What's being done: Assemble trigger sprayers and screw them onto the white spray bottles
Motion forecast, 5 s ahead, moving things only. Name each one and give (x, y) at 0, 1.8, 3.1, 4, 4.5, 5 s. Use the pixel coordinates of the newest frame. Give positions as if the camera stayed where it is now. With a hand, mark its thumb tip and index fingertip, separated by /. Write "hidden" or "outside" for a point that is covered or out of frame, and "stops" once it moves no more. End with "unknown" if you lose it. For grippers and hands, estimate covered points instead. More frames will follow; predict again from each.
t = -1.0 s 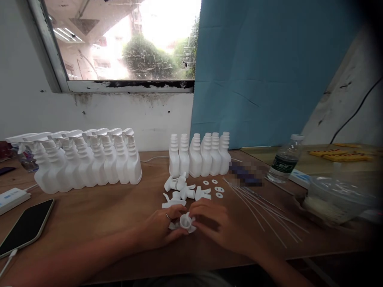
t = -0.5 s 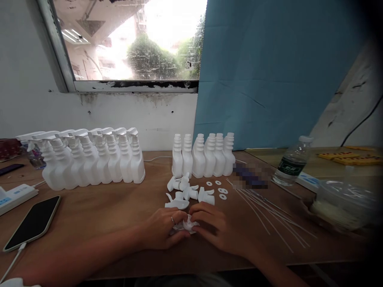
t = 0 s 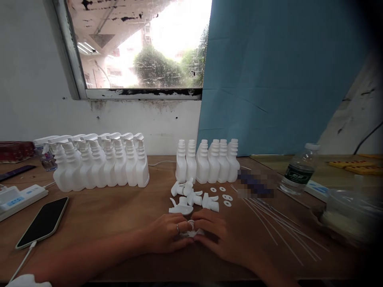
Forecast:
thin plastic dip tube: hidden hidden (202, 184) (195, 181) (199, 183) (214, 172)
left hand: (192, 243)/(193, 233) (191, 243)/(193, 221) (191, 242)/(193, 224) (192, 243)/(184, 234) (192, 243)/(191, 229) unknown

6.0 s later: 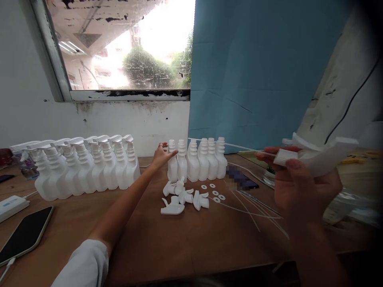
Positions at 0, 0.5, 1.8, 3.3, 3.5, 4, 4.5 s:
white trigger sprayer: (312, 157) (296, 157) (204, 154) (202, 158) (201, 158) (201, 158) (197, 157)
white spray bottle: (172, 163) (172, 162) (193, 203) stops
left hand: (176, 150)/(168, 143) (175, 151)/(169, 144) (198, 190)/(198, 177) (198, 156)/(196, 156) (198, 156)/(195, 156) (197, 157)/(194, 157) (187, 160)/(189, 151)
right hand: (280, 159)/(287, 151) (271, 158)/(273, 152) (205, 162)/(205, 154) (196, 168)/(197, 159) (200, 169)/(196, 166) (197, 171)/(196, 167) (190, 173)/(190, 169)

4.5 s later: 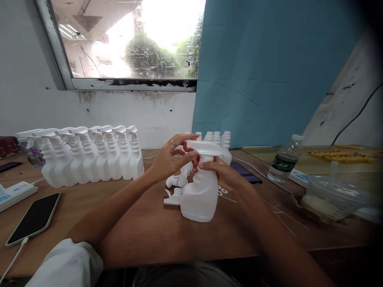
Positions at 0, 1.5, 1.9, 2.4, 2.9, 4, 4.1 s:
white trigger sprayer: (205, 149) (147, 132) (142, 130) stops
white spray bottle: (200, 195) (147, 161) stops
white trigger sprayer: (183, 178) (183, 178) (183, 178) (183, 178) (183, 179) (191, 214) (191, 213)
small white ring gasket: hidden (219, 192) (219, 192) (219, 192) (220, 190) (191, 208) (191, 208)
left hand: (194, 151)/(196, 142) (148, 170)/(144, 164) (148, 168)/(141, 162) (162, 174)/(158, 175) (180, 177)/(178, 176) (192, 220)/(188, 205) (191, 220)/(188, 207)
right hand: (196, 165)/(197, 161) (216, 174)/(215, 171) (217, 182)/(215, 183) (225, 190)/(216, 189) (221, 189)/(220, 192) (202, 213)/(192, 213) (201, 213)/(192, 213)

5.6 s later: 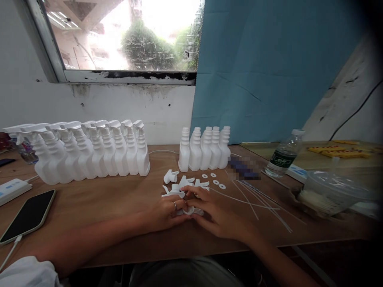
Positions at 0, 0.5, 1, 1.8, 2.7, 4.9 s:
white spray bottle: (184, 151) (184, 151) (184, 151) (184, 151) (184, 151) (165, 137)
thin plastic dip tube: hidden (238, 186) (251, 158) (213, 182) (233, 183) hidden
left hand: (190, 218)/(186, 215) (190, 218)/(189, 209) (191, 220)/(193, 204) (191, 220)/(195, 207) (192, 221)/(195, 208) (179, 141)/(189, 131)
right hand: (197, 216)/(183, 210) (252, 196)/(247, 200) (238, 176)/(239, 178) (202, 191)/(200, 190) (193, 200)/(195, 210) unknown

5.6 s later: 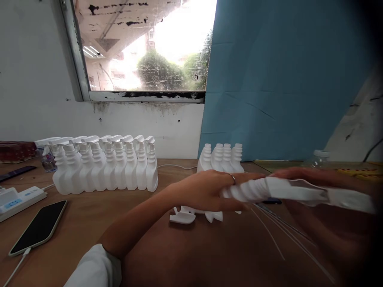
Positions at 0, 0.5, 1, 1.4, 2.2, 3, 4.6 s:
white trigger sprayer: (317, 195) (259, 172) (248, 176) (246, 174) (245, 174) (238, 173) (253, 170)
white spray bottle: (221, 194) (239, 230) (230, 234) (231, 233) (231, 235) (226, 230) (236, 232)
left hand: (247, 209)/(269, 176) (255, 223)/(235, 208) (244, 171)/(249, 162) (241, 168)/(241, 164) (242, 173)/(240, 168) (237, 172)/(232, 167) outside
right hand: (274, 196)/(285, 173) (249, 185)/(259, 170) (236, 185)/(233, 184) (231, 189)/(233, 180) (231, 189)/(233, 180) (231, 184)/(231, 178) (237, 191)/(241, 183)

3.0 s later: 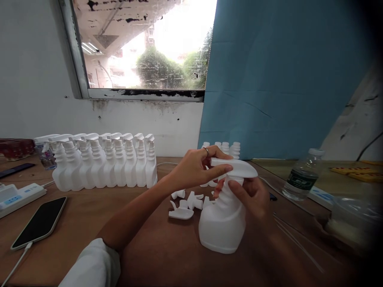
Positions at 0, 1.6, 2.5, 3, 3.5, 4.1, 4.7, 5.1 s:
white trigger sprayer: (235, 169) (247, 166) (164, 142) (159, 140) stops
white spray bottle: (223, 222) (231, 224) (161, 171) (159, 169) (159, 168) (162, 166) stops
white trigger sprayer: (178, 194) (178, 194) (178, 194) (178, 194) (178, 194) (180, 190) (184, 184) (212, 239)
small white ring gasket: (214, 193) (214, 193) (214, 193) (214, 193) (214, 193) (214, 193) (216, 194) (215, 203)
left hand: (234, 168)/(230, 164) outside/(213, 284) (203, 261)/(206, 253) (197, 245)/(200, 242) (196, 243)/(199, 241) (179, 192)/(186, 187) (184, 190)/(185, 185) (203, 252)/(211, 233)
right hand: (228, 179)/(228, 174) (234, 186)/(238, 179) (162, 152)/(161, 146) (159, 152)/(157, 145) (160, 151)/(159, 145) (212, 180)/(210, 185) (218, 195)/(214, 197) (221, 195)/(220, 197)

